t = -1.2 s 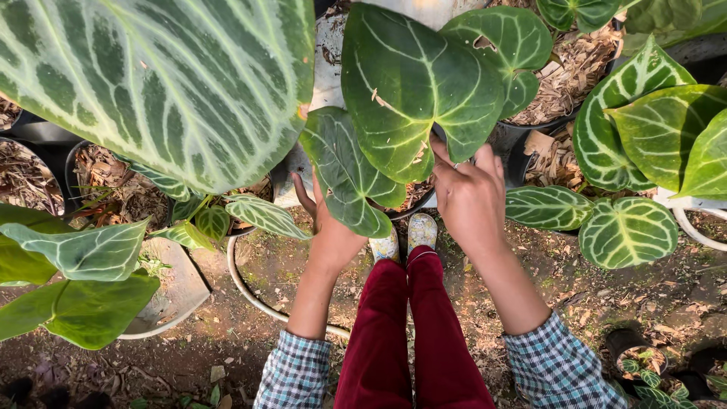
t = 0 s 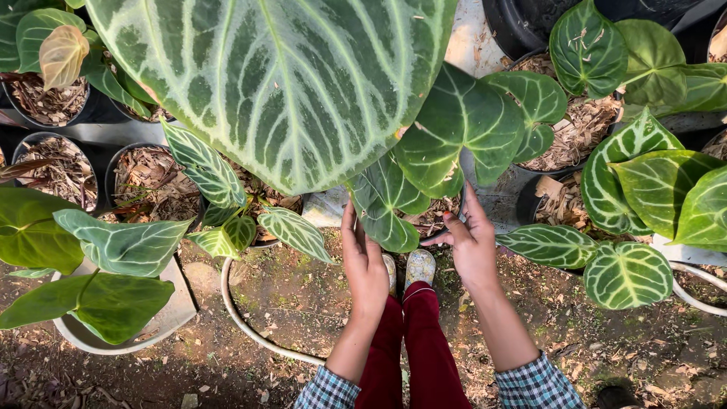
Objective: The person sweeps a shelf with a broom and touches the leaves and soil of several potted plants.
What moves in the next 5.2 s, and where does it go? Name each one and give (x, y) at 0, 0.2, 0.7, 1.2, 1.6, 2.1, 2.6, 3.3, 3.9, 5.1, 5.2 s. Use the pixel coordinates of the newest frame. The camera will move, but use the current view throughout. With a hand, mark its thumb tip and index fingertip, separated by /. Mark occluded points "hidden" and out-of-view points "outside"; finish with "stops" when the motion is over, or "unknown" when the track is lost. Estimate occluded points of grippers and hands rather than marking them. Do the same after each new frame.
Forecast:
black pot with dark green heart-leaved anthurium: (418, 195) (417, 188) (420, 135) (416, 112) (436, 91) (449, 57) (450, 38) (461, 40) (456, 33) (464, 22) (464, 22)
left hand: (371, 233)/(351, 200) (369, 227)/(350, 193) (375, 180)/(369, 166) (381, 166)/(381, 153) (401, 158)/(392, 146) (404, 105)/(408, 90) (406, 82)/(384, 59) (432, 94)/(412, 80) (411, 73)/(403, 63) (416, 114)/(424, 99) (414, 121)/(419, 106)
right hand: (448, 218)/(460, 174) (451, 210)/(465, 165) (447, 168)/(472, 119) (454, 158)/(472, 138) (512, 153)/(508, 152) (546, 166)/(537, 159) (542, 171)/(533, 162) (535, 170)/(530, 156) (532, 170)/(525, 161) (517, 173)/(515, 169) (515, 174)/(514, 166)

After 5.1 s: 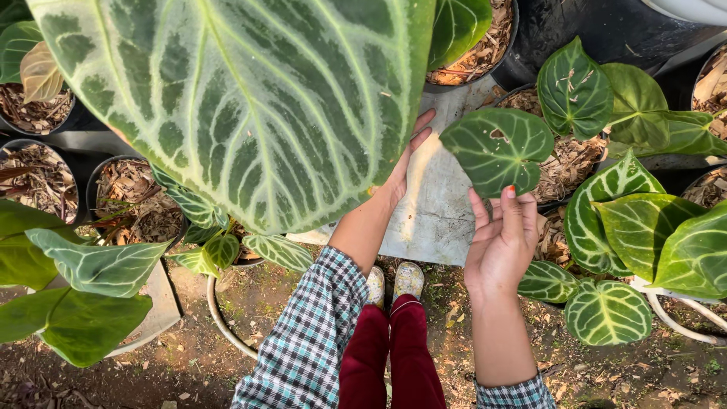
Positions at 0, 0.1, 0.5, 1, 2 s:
left hand: (410, 118)/(419, 103) (407, 125)/(413, 109) (385, 157)/(389, 144) (342, 231)/(352, 205) (199, 260)/(211, 250)
right hand: (511, 191)/(509, 186) (508, 191)/(508, 182) (490, 197)/(492, 189) (457, 225)/(455, 207) (311, 203)/(311, 175)

